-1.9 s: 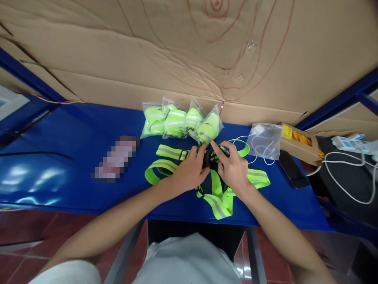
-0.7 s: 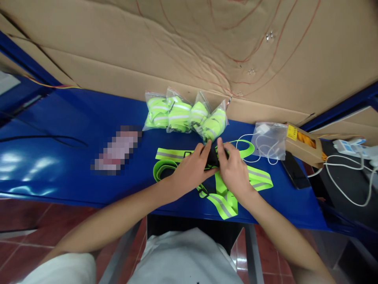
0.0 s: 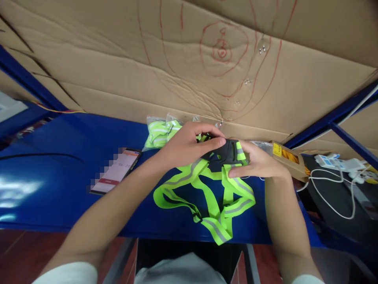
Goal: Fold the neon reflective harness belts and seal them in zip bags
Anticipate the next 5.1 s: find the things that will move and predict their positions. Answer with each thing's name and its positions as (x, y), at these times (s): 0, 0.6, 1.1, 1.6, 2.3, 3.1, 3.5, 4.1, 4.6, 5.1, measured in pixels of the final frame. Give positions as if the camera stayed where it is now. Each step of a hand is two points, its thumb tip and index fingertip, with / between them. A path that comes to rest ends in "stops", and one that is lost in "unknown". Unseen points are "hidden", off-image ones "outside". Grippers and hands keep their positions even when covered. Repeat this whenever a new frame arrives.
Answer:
loose neon reflective harness belt: (210, 185) (212, 176) (207, 176) (205, 157) (164, 120) (188, 135) (197, 135) (161, 116) (203, 142) (207, 148)
left hand: (225, 141)/(224, 143) (228, 146)/(227, 134) (219, 134)/(217, 137) (195, 104)/(205, 110) (116, 54)/(160, 68) (175, 86)/(198, 88) (188, 96)/(207, 97) unknown
right hand: (224, 177)/(212, 144) (235, 125)/(221, 132) (225, 133)/(216, 141) (217, 169)/(209, 153) (220, 150)/(216, 145) (225, 150)/(219, 138) (209, 158)/(207, 159) (208, 164)/(204, 145) (221, 139)/(219, 127) (219, 140)/(217, 142)

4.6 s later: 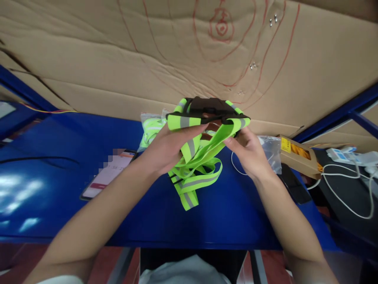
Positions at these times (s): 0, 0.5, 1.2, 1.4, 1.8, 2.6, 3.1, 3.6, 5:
loose neon reflective harness belt: (202, 142) (207, 149) (215, 145) (216, 149) (209, 165) (222, 163) (216, 166) (207, 177) (227, 168)
left hand: (214, 125)/(216, 120) (225, 135)/(219, 128) (232, 160)/(231, 143) (232, 159)/(230, 145) (231, 167)/(226, 157) (234, 183)/(237, 180) (225, 184)/(231, 182) (225, 181)/(226, 184) (236, 190)/(244, 192)
right hand: (225, 138)/(222, 123) (221, 139)/(220, 141) (217, 143)/(220, 134) (219, 151)/(221, 126) (227, 161)/(215, 135) (223, 145)/(231, 154) (221, 137)/(225, 142) (205, 166)/(204, 153) (227, 139)/(222, 146)

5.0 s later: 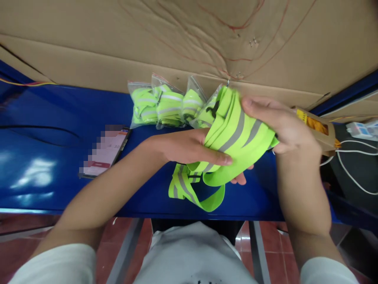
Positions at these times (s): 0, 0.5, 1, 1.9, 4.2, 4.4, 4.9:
loose neon reflective harness belt: (230, 142) (218, 150) (220, 141) (195, 84) (223, 122) (228, 126) (233, 127)
left hand: (240, 168)/(250, 170) (237, 163)/(249, 165) (236, 151)/(238, 151) (223, 79)/(225, 89) unknown
right hand: (231, 103)/(225, 116) (209, 141)/(214, 131) (225, 102)/(232, 120) (251, 78)/(231, 101) (218, 126)/(225, 75) (223, 118)/(230, 97) (228, 111)/(231, 100)

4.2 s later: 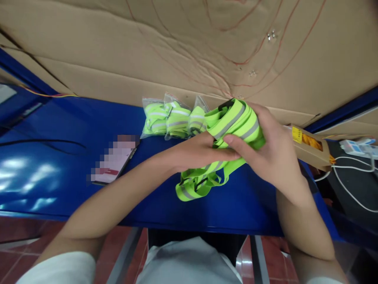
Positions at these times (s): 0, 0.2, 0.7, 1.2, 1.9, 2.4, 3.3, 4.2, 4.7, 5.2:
loose neon reflective harness belt: (230, 138) (234, 141) (238, 142) (221, 154) (242, 138) (237, 152) (255, 122) (242, 119) (245, 114) (237, 125)
right hand: (226, 142)/(233, 103) (230, 135)/(235, 117) (234, 129)/(235, 120) (223, 144)/(221, 127) (242, 129)/(242, 121) (236, 140)/(234, 126) (257, 109)/(256, 116) (247, 110)/(242, 117) (252, 106)/(251, 109) (233, 127)/(241, 100)

